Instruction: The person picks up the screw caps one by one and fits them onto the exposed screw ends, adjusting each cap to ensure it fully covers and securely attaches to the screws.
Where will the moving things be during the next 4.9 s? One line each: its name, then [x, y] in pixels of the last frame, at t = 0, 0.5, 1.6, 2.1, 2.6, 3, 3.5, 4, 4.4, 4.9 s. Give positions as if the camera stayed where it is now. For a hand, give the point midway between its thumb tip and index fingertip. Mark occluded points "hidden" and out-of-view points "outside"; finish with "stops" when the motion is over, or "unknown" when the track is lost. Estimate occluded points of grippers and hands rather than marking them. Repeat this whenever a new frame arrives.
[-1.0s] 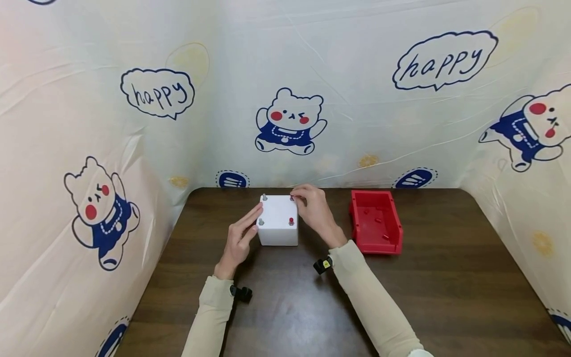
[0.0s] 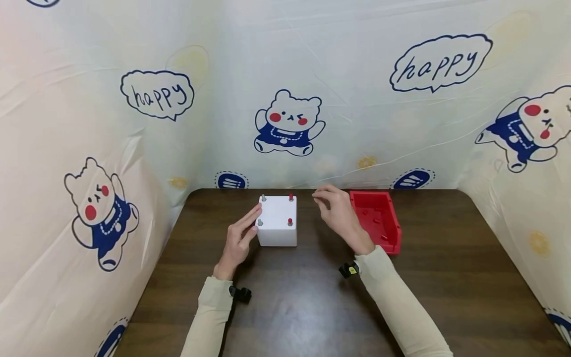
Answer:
right hand: [305, 199] [317, 199] [338, 200] [347, 198] [355, 200] [356, 202] [359, 206] [360, 212] stops

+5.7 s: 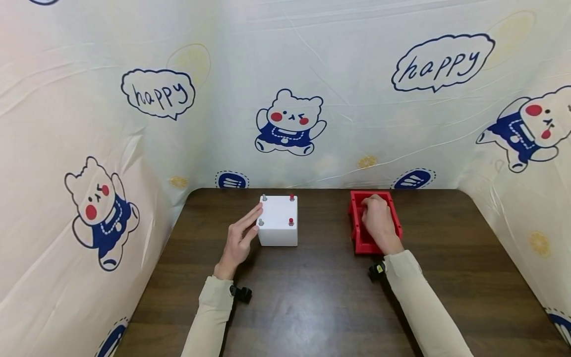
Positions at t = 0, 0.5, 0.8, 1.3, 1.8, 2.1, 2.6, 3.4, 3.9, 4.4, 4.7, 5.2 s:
red screw cap: hidden [359, 203] [357, 203] [349, 204] [343, 205] [338, 205] [332, 207] [314, 209] [306, 210] [299, 211] [297, 209] [293, 205]
right hand: [357, 207] [351, 202] [350, 202] [341, 204] [334, 205] [329, 206] [323, 207] [305, 208] [297, 210] [290, 211] [288, 209] [283, 207]

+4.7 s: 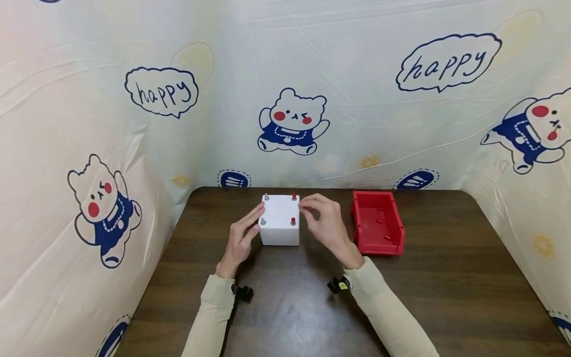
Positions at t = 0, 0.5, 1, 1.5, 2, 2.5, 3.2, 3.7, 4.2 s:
red screw cap: [300, 208] [295, 205] [290, 206] [282, 206] [277, 206] [271, 208] [265, 212] [263, 214] [262, 217]
right hand: [291, 208] [286, 206] [279, 205] [272, 206] [268, 205] [262, 207] [255, 211] [254, 213] [252, 215]

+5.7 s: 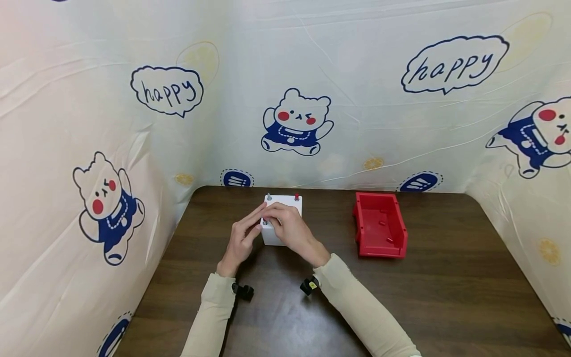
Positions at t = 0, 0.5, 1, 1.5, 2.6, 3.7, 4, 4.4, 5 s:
right hand: [254, 217] [254, 218] [254, 219] [254, 219] [276, 218] [302, 215] [306, 215] [316, 215] [331, 214]

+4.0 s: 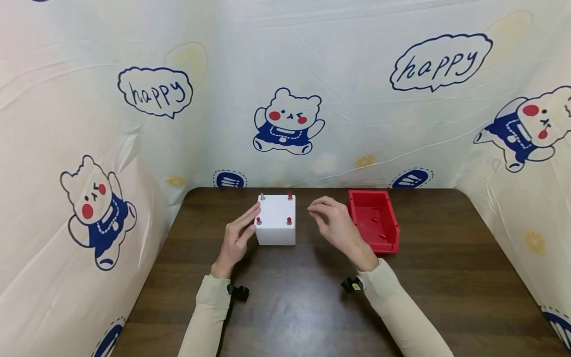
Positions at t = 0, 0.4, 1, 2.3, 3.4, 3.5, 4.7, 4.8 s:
right hand: [300, 214] [309, 214] [324, 212] [346, 208] [357, 208] [357, 208] [359, 223] [359, 223]

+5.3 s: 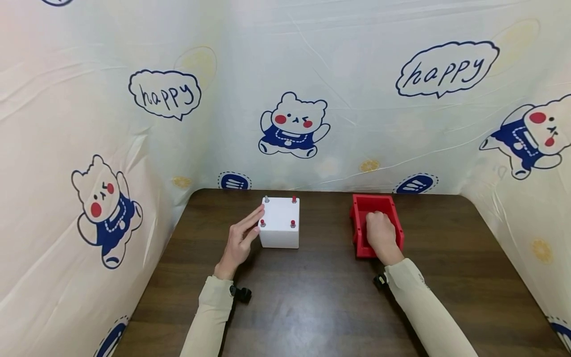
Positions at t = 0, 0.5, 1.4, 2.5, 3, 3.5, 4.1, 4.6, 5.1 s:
red screw cap: hidden hidden hidden [360, 208] [351, 206] [342, 204] [333, 201] [324, 197] [316, 195]
right hand: [363, 225] [363, 221] [363, 215] [352, 208] [341, 205] [332, 203] [323, 199] [314, 196] [307, 194]

